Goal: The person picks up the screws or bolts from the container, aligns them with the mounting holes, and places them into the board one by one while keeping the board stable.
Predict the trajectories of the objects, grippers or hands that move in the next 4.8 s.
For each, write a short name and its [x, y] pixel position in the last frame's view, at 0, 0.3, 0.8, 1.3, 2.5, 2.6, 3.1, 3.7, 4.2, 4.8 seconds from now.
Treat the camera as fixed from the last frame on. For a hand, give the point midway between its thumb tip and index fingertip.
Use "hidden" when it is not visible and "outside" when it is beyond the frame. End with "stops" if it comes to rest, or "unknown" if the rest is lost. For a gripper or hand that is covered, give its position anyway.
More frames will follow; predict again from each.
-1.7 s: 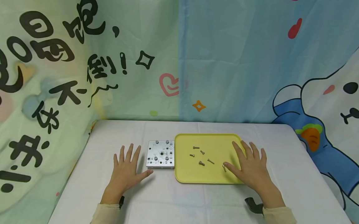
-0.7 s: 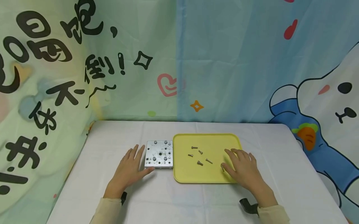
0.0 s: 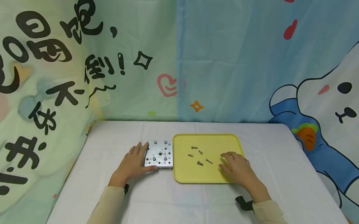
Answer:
small metal screw: hidden hidden hidden hidden [200, 155] [196, 155] [178, 157] [170, 159] stops
right hand: [230, 157] [231, 162] [231, 164] [232, 162] [211, 153] [208, 152] [191, 153] [183, 155] stops

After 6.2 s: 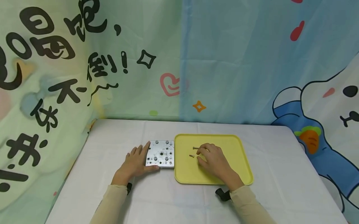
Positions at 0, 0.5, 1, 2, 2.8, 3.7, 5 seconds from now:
short metal screw: [192, 156] [192, 156] [192, 156] [188, 154] [175, 150] [171, 151] [171, 154]
right hand: [208, 153] [206, 151] [204, 154] [200, 151] [188, 148] [184, 149] [216, 149]

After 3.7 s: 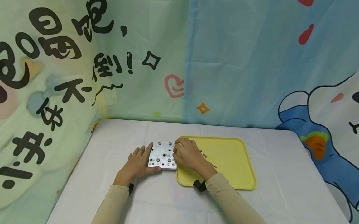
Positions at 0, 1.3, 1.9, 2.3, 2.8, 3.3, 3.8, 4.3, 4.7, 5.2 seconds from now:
short metal screw: [205, 156] [205, 156] [205, 155] [205, 155] [201, 154] [189, 151] [177, 149] [171, 149] stops
right hand: [187, 151] [219, 152] [216, 154] [217, 153] [213, 151] [201, 149] [190, 147] [186, 146] stops

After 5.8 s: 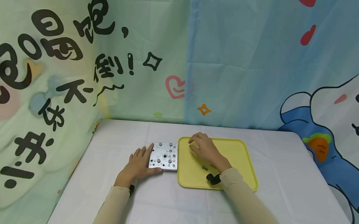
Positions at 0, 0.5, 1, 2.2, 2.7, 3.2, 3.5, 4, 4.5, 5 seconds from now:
long metal bolt: hidden hidden [198, 151] [196, 148] [194, 147] [183, 145] [178, 146] [175, 146] stops
right hand: [200, 143] [207, 146] [208, 149] [206, 146] [206, 146] [196, 142] [192, 142] [189, 142] [191, 142] [208, 147]

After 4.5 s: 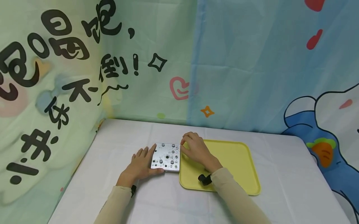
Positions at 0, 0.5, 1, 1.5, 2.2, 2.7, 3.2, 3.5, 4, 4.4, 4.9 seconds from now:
long thin metal screw: [216, 169] [216, 169] [216, 169] [217, 169] [215, 169] [214, 165] [211, 160] [204, 157] [186, 156] [173, 158] [167, 163]
right hand: [194, 144] [211, 149] [223, 158] [225, 163] [226, 164] [226, 162] [223, 156] [215, 153] [198, 153] [187, 154] [181, 159]

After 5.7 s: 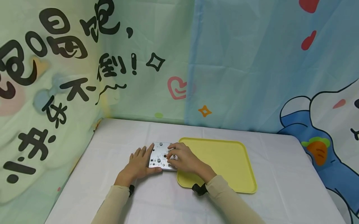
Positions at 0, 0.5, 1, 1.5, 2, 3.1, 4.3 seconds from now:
thick metal bolt: [204, 169] [204, 169] [204, 169] [204, 169] [205, 170] [201, 165] [176, 152]
right hand: [182, 157] [201, 154] [213, 160] [215, 164] [214, 165] [212, 160] [189, 149]

